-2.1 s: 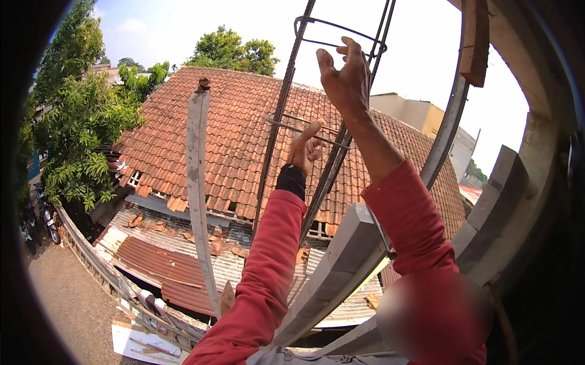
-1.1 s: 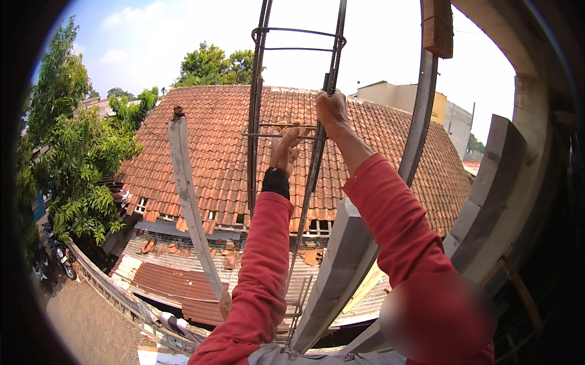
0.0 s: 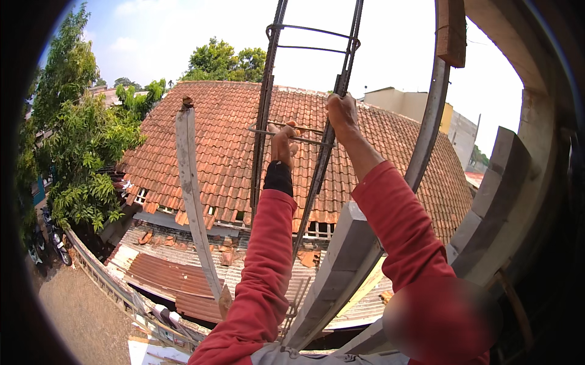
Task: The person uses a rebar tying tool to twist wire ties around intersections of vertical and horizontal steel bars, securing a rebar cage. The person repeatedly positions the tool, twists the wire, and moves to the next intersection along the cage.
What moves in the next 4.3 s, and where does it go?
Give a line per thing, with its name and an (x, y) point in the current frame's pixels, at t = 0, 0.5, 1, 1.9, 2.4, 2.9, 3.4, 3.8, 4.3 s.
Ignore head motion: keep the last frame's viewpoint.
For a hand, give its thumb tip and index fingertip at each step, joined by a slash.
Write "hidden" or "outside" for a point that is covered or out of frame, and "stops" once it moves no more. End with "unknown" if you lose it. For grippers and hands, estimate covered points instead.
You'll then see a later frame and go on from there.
rectangular steel rebar stirrup: (292, 133) (294, 133) (294, 133) (294, 133) (294, 133) (306, 135) (296, 135) stops
thin tie wire: hidden hidden hidden (283, 130) (321, 173) (324, 169) (344, 159) (415, 230) (408, 205)
left hand: (291, 133)/(274, 122) (288, 149)/(288, 155) (281, 153)/(289, 157) (283, 196)/(284, 188) (318, 272)/(315, 255) (318, 134)/(318, 126) (320, 118)/(318, 110) (360, 245)/(390, 236) (370, 250)/(388, 243)
right hand: (332, 97)/(329, 103) (353, 91)/(365, 86) (273, 217)/(264, 211) (291, 152)/(278, 154) (323, 186)/(321, 176) (327, 187)/(326, 174) (340, 180)/(343, 164) (412, 245)/(410, 228) (404, 212)/(401, 195)

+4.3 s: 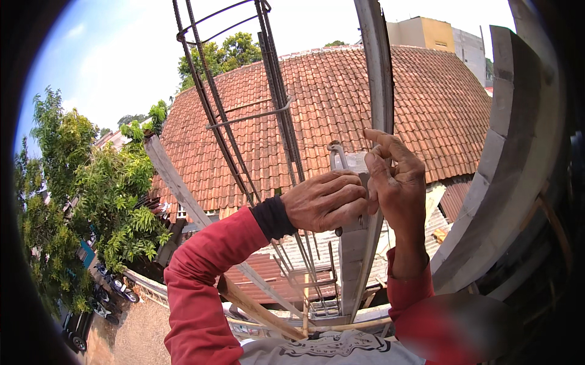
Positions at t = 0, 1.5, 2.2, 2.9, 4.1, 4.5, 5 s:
long steel tying pincers: (347, 171) (284, 163) (279, 157) (285, 156) (271, 162) (272, 165) (280, 173)
thin tie wire: (377, 149) (287, 107) (286, 109) (290, 115) (284, 111) (278, 122) (282, 116)
left hand: (350, 212)/(363, 200) (305, 138)/(305, 130) (275, 125)/(277, 109) (290, 120)/(294, 117) (276, 124)/(278, 118) (273, 121)/(277, 117) (289, 132)/(283, 120)
right hand: (373, 160)/(366, 139) (295, 118)/(296, 113) (290, 109)/(299, 111) (294, 116)/(300, 122) (294, 111)/(292, 111) (283, 128)/(279, 127) (295, 116)/(298, 119)

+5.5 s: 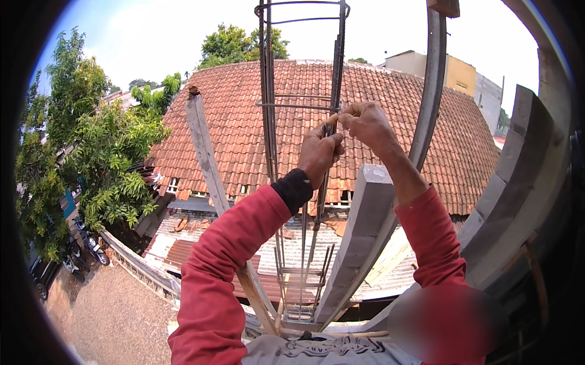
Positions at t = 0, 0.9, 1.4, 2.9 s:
long steel tying pincers: (324, 167) (247, 155) (178, 268) (374, 201)
left hand: (342, 134)/(342, 122) (251, 81)/(259, 85) (130, 237)/(148, 228) (382, 211)/(375, 196)
right hand: (341, 117)/(343, 121) (344, 107)/(336, 114) (337, 116)/(344, 114) (394, 192)/(394, 166)

